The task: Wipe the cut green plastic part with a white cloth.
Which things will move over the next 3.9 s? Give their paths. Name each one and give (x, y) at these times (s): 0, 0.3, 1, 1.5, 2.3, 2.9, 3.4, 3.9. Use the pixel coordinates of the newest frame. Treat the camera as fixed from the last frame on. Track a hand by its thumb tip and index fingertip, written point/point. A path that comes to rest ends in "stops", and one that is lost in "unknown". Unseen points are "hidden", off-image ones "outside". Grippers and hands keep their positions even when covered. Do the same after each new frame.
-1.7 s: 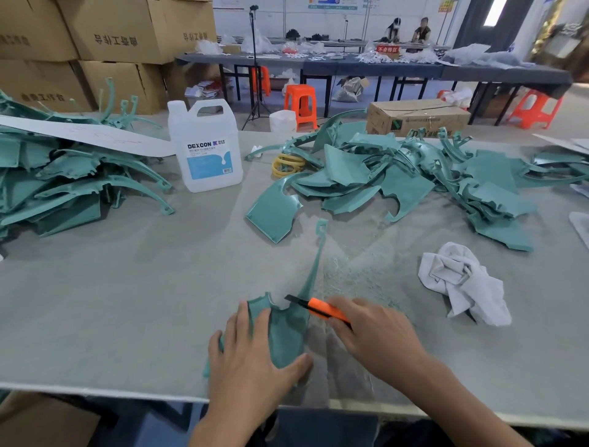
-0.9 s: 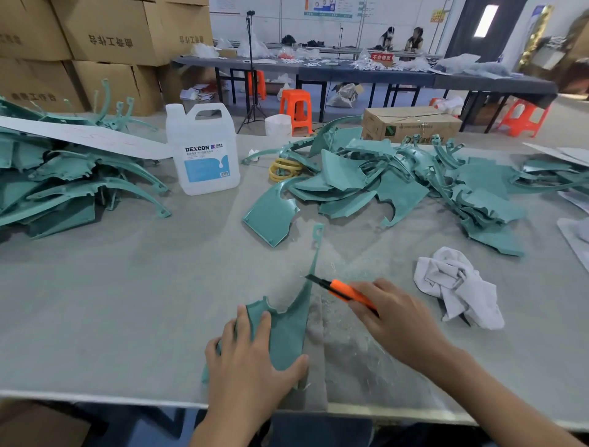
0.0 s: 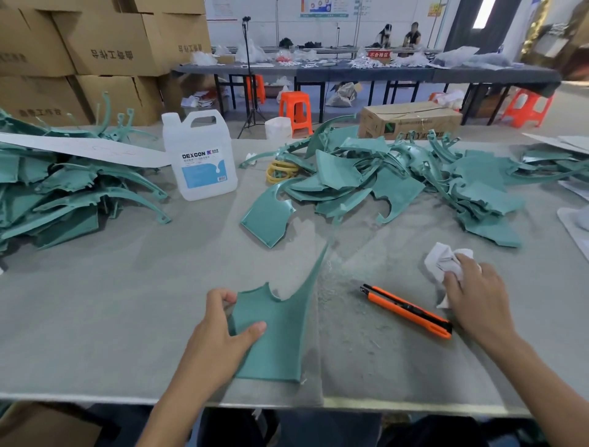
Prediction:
green plastic part: (274, 327) (298, 314) (297, 306) (307, 278) (323, 307) (315, 313) (282, 270) (289, 272)
white cloth: (445, 265) (389, 236) (351, 276) (280, 298) (354, 274) (363, 270) (300, 285) (307, 286)
left hand: (263, 324)/(240, 301) (274, 302)/(280, 287) (274, 290)/(280, 286) (263, 266)/(302, 281) (310, 310)/(306, 280) (281, 275)/(303, 267) (277, 260)/(312, 264) (286, 269)/(310, 262)
right hand: (454, 281)/(459, 266) (384, 239)/(392, 232) (351, 272)/(353, 272) (269, 311)/(272, 286) (322, 299)/(320, 277) (345, 288)/(335, 281) (302, 301)/(297, 263) (296, 303)/(289, 274)

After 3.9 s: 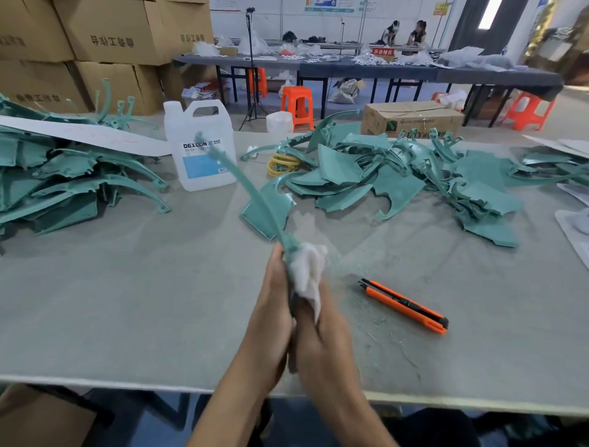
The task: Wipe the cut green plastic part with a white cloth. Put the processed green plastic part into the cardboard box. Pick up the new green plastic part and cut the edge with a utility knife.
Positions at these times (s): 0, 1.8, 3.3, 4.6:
green plastic part: (269, 208) (269, 208) hidden (278, 321)
white cloth: (309, 275) hidden hidden (468, 282)

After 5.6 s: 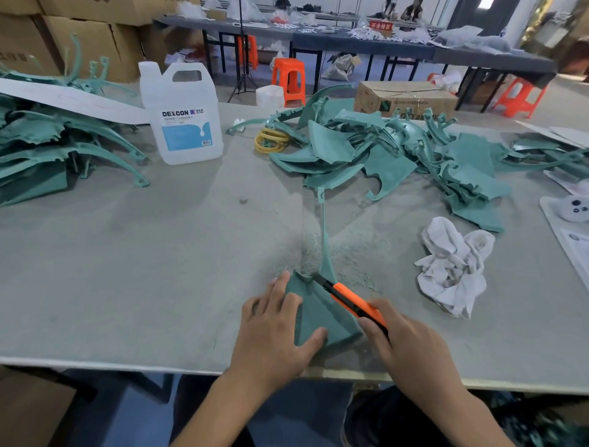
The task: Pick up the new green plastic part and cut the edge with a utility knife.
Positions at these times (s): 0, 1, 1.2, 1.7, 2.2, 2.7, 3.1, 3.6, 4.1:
orange utility knife: (354, 301) (358, 301) (355, 302) (356, 302) (329, 304) (347, 302) (359, 298) (364, 288) (372, 216)
left hand: (323, 330)/(301, 306) (323, 331)/(301, 307) (323, 331)/(300, 308) (322, 330)/(301, 306) (316, 326)/(295, 309) (316, 329)/(296, 310) (313, 330)/(299, 301) (347, 314)/(298, 263) (345, 317)/(301, 266)
right hand: (362, 316)/(367, 307) (362, 318)/(368, 310) (358, 320)/(363, 312) (359, 324)/(364, 313) (325, 315)/(336, 316) (343, 314)/(356, 315) (362, 320)/(367, 308) (371, 303)/(372, 290) (377, 226)/(371, 214)

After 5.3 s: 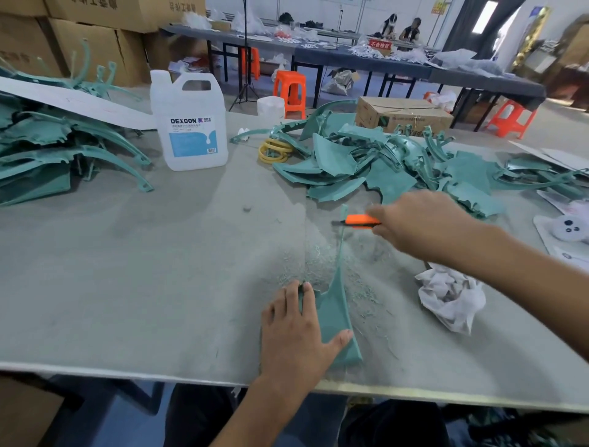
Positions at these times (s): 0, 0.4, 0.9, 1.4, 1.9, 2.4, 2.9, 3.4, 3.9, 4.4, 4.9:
green plastic part: (329, 318) (331, 320) (330, 318) (333, 319) (332, 323) (274, 345) (206, 302) (207, 303) (199, 289) (202, 253) (203, 256)
orange utility knife: (368, 220) (374, 288) (388, 240) (392, 243) (381, 252) (338, 281) (368, 291) (371, 293) (362, 295) (347, 293) (362, 284)
left hand: (349, 330)/(305, 279) (349, 329)/(306, 277) (349, 329)/(306, 279) (350, 329)/(307, 276) (346, 323)/(317, 272) (294, 280)/(302, 283) (276, 280)/(281, 286) (283, 258)/(270, 283) (309, 267)/(297, 273) (293, 278)/(292, 276) (290, 278)/(293, 277)
right hand: (370, 222)/(375, 220) (385, 298)/(374, 285) (399, 255)/(388, 235) (399, 253)/(388, 234) (379, 269)/(379, 262) (335, 282)/(330, 271) (365, 294)/(363, 283) (369, 305)/(367, 287) (357, 307)/(357, 292) (348, 300)/(338, 270) (367, 289)/(354, 269)

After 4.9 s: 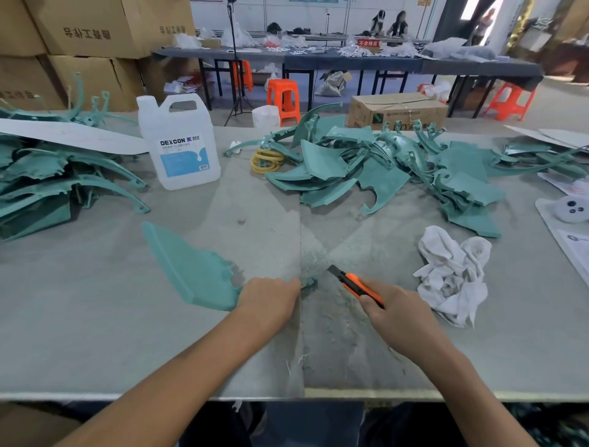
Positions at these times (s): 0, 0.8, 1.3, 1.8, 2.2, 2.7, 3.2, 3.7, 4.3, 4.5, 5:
green plastic part: (198, 272) (190, 279) (188, 281) (184, 297) (220, 307) (203, 292) (230, 274) (254, 293) (241, 293) (237, 289) (223, 290)
orange utility knife: (357, 287) (341, 298) (351, 304) (351, 304) (354, 297) (353, 294) (357, 292) (309, 312) (297, 297) (302, 269) (300, 230)
left hand: (286, 287)/(290, 285) (281, 289)/(289, 285) (282, 291)/(289, 284) (295, 286)/(282, 293) (239, 277)/(229, 288) (185, 332)/(174, 290) (217, 290)/(217, 275) (256, 302)/(254, 309) (243, 305)/(231, 326) (232, 301)/(223, 320) (218, 299)/(225, 298)
right hand: (362, 292)/(348, 272) (353, 303)/(334, 289) (358, 301)/(346, 286) (358, 305)/(347, 284) (362, 304)/(354, 284) (363, 305)/(358, 284) (365, 305)/(361, 285) (324, 339)/(315, 328) (305, 312)/(297, 311) (307, 275)/(301, 280) (301, 230)/(311, 242)

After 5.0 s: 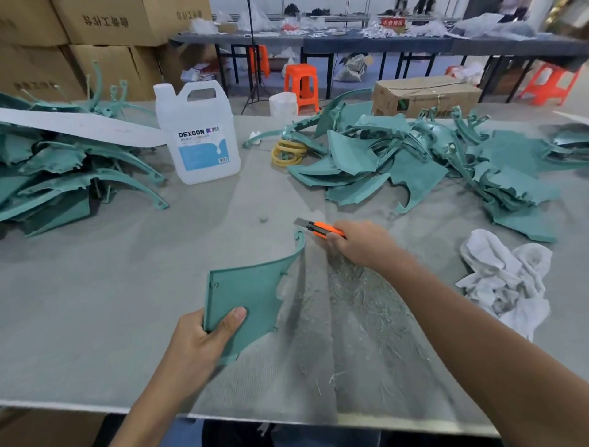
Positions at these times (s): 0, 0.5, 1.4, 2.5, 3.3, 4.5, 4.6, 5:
green plastic part: (247, 300) (251, 304) (248, 310) (230, 307) (278, 232) (274, 282) (273, 284) (277, 286)
orange utility knife: (328, 230) (315, 260) (352, 233) (328, 233) (367, 185) (305, 310) (304, 312) (321, 285)
left hand: (243, 310)/(250, 309) (247, 315)/(249, 327) (245, 318)/(251, 324) (226, 318)/(234, 317) (240, 298)/(236, 227) (270, 266)/(263, 276) (273, 267)/(267, 274) (276, 270)/(270, 277)
right hand: (328, 231)/(339, 244) (320, 265)/(299, 244) (355, 235)/(342, 228) (331, 235)/(331, 244) (334, 218)/(369, 216) (302, 320)/(297, 316) (300, 318)/(295, 314) (314, 289)/(312, 252)

